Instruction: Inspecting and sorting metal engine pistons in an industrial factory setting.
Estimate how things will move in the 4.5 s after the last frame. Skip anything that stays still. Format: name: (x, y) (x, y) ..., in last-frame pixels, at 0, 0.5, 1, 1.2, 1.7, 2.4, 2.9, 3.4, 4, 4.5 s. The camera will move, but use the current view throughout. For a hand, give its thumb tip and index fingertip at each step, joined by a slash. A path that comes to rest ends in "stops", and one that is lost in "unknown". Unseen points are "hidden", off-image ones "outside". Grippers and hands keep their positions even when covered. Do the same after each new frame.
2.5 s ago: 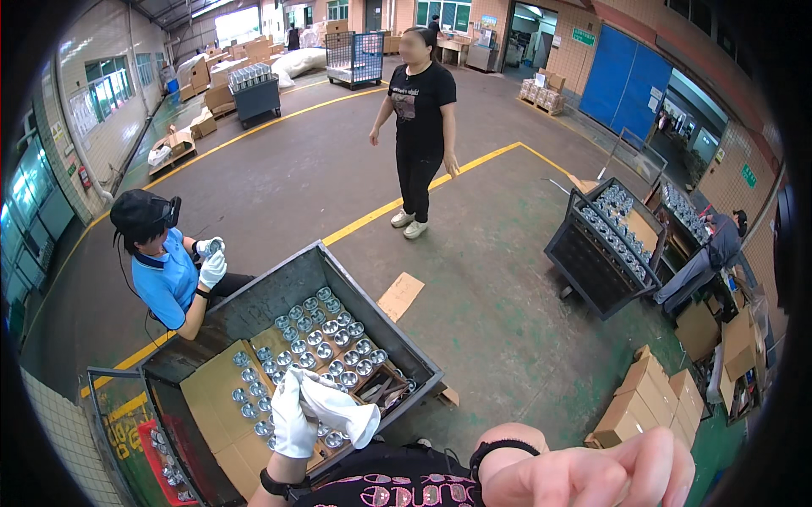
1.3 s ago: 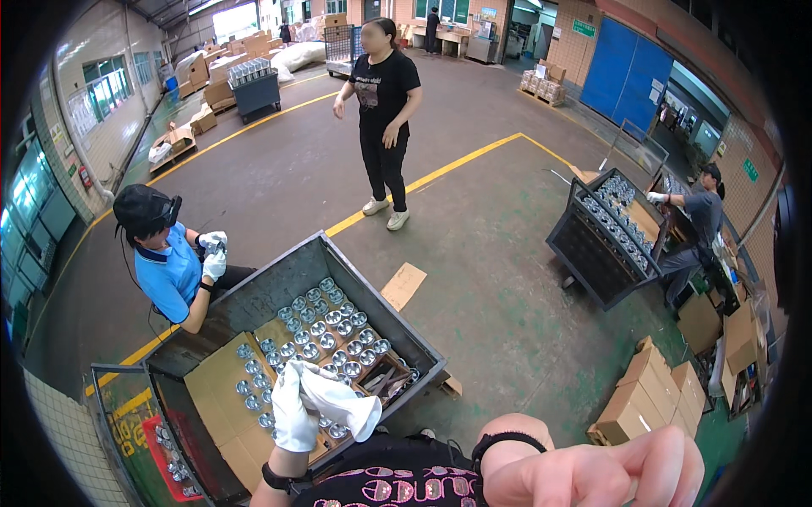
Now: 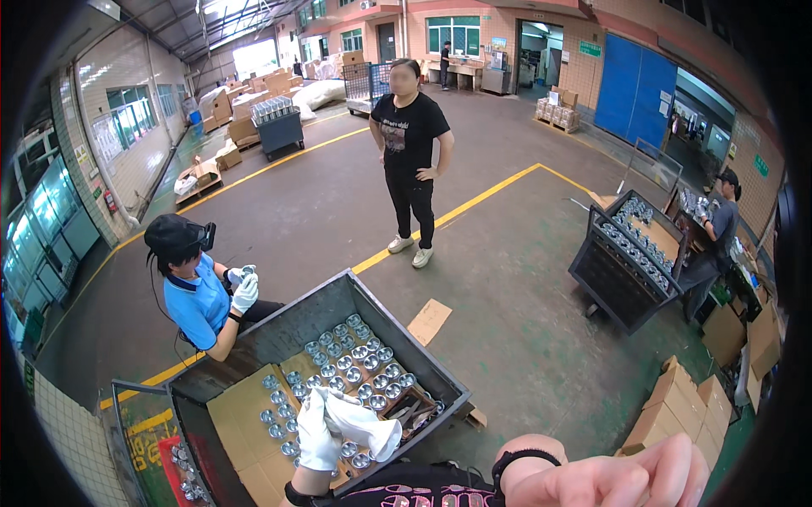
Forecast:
white work glove: (363, 423) (364, 423) (363, 422) (363, 421) (358, 416) (342, 402) (379, 462) (415, 481) (437, 490) (455, 481)
left hand: (312, 392)/(331, 394) (313, 390)/(334, 395) (313, 390)/(333, 395) (313, 389)/(333, 393) (308, 387)/(328, 388) (297, 380)/(309, 378) (356, 451)/(361, 453) (425, 489)/(414, 497) (440, 498)/(436, 496) (459, 494)/(445, 487)

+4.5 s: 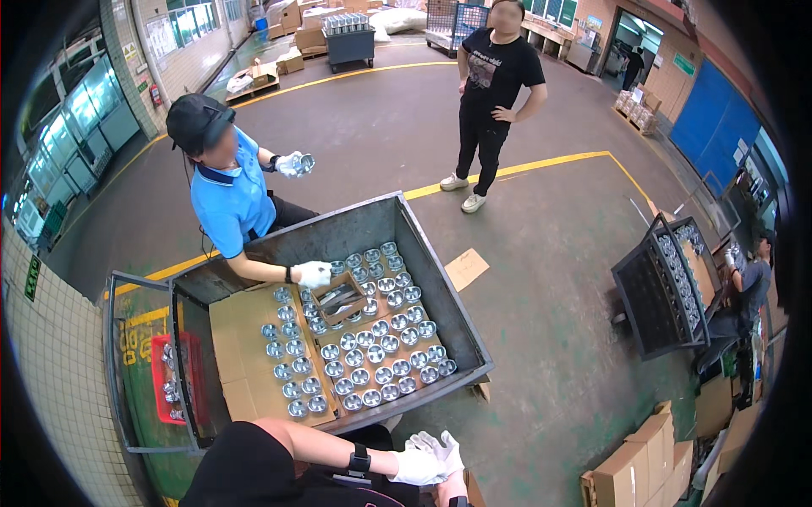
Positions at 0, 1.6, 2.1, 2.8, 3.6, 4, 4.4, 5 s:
silver metal piston: (330, 352) (330, 352) (330, 352) (330, 352) (328, 350) (329, 350) (322, 349) (343, 443)
left hand: (446, 474)/(434, 462) (452, 488)/(446, 486) (422, 477)/(409, 465) (400, 439)/(401, 424) (336, 357)/(335, 356) (335, 355)/(335, 353) (329, 348)/(326, 348) (337, 426)/(345, 428)
right hand: (449, 434)/(424, 434) (422, 394)/(431, 378) (414, 486)/(428, 461) (392, 445)/(392, 434) (361, 408)/(360, 396) (362, 410)/(361, 398) (361, 408)/(360, 399) (365, 456)/(367, 432)

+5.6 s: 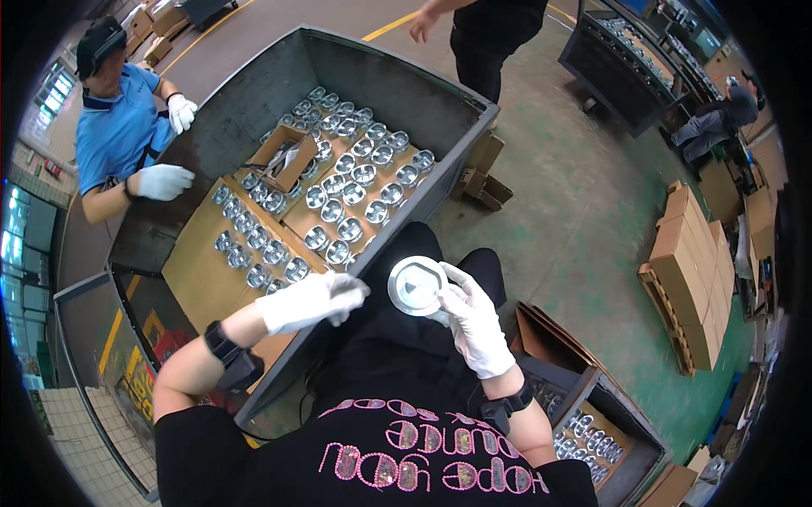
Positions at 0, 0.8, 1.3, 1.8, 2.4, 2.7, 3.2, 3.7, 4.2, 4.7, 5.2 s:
silver metal piston: (417, 286) (424, 280) (431, 270) (439, 275) (421, 274) (417, 284) (413, 276) (417, 272) (420, 269) (429, 268) (440, 268)
left hand: (361, 299)/(365, 294) (416, 300)/(412, 300) (429, 301)/(420, 258) (423, 296)/(424, 264) (436, 299)/(421, 257) (433, 305)/(418, 264) (428, 298)/(410, 264) (421, 296)/(403, 262) (426, 295)/(412, 263) (417, 297)/(409, 263) (402, 286)/(403, 264)
right hand: (443, 294)/(439, 269) (452, 293)/(455, 287) (468, 280)/(438, 268) (486, 276)/(444, 266) (443, 286)/(457, 263) (447, 285)/(423, 280) (436, 287)/(444, 263) (462, 271)/(416, 271) (466, 268)/(421, 265) (416, 302)/(457, 258) (422, 291)/(466, 264)

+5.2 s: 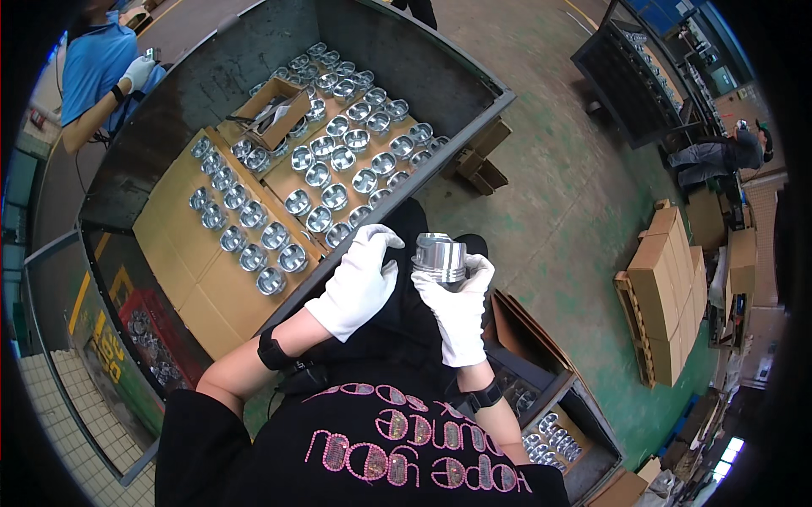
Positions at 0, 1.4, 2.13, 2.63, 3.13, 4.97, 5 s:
silver metal piston: (439, 259) (438, 284) (218, 283) (259, 304) (250, 306) stops
silver metal piston: (318, 221) (318, 221) (318, 221) (318, 221) (318, 221) (303, 198) (302, 195)
left hand: (392, 270)/(396, 247) (429, 299)/(424, 251) (230, 281)/(214, 276) (270, 316)/(249, 297) (271, 315)/(265, 316) (312, 205)/(307, 203) (312, 204)/(307, 201)
right hand: (413, 278)/(462, 254) (468, 260)/(434, 241) (355, 250)/(347, 229) (362, 250)/(354, 226) (422, 314)/(419, 307) (457, 250)/(442, 249) (456, 248)/(441, 246)

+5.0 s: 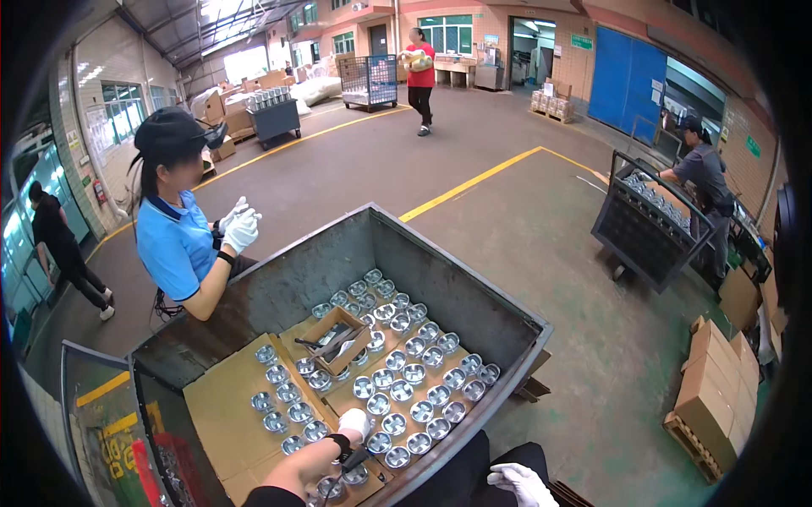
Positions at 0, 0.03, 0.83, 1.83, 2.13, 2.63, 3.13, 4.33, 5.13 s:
silver metal piston: (362, 420) (361, 418) (475, 502) outside (481, 506) (482, 476) (504, 488) (496, 487) (496, 482)
left hand: (370, 426)/(365, 424) (371, 426)/(365, 423) (460, 500)/(470, 493) outside/(475, 505) outside/(470, 494) (474, 478)/(476, 469) outside/(493, 483) (482, 504)/(479, 478) (470, 497)/(475, 471)
right hand: (508, 471)/(495, 470) (507, 470)/(494, 469) (497, 505)/(496, 475) outside/(489, 488) (503, 497)/(504, 475) (509, 489)/(484, 490) (524, 484)/(491, 478) (529, 488)/(491, 478) (475, 501)/(517, 473)

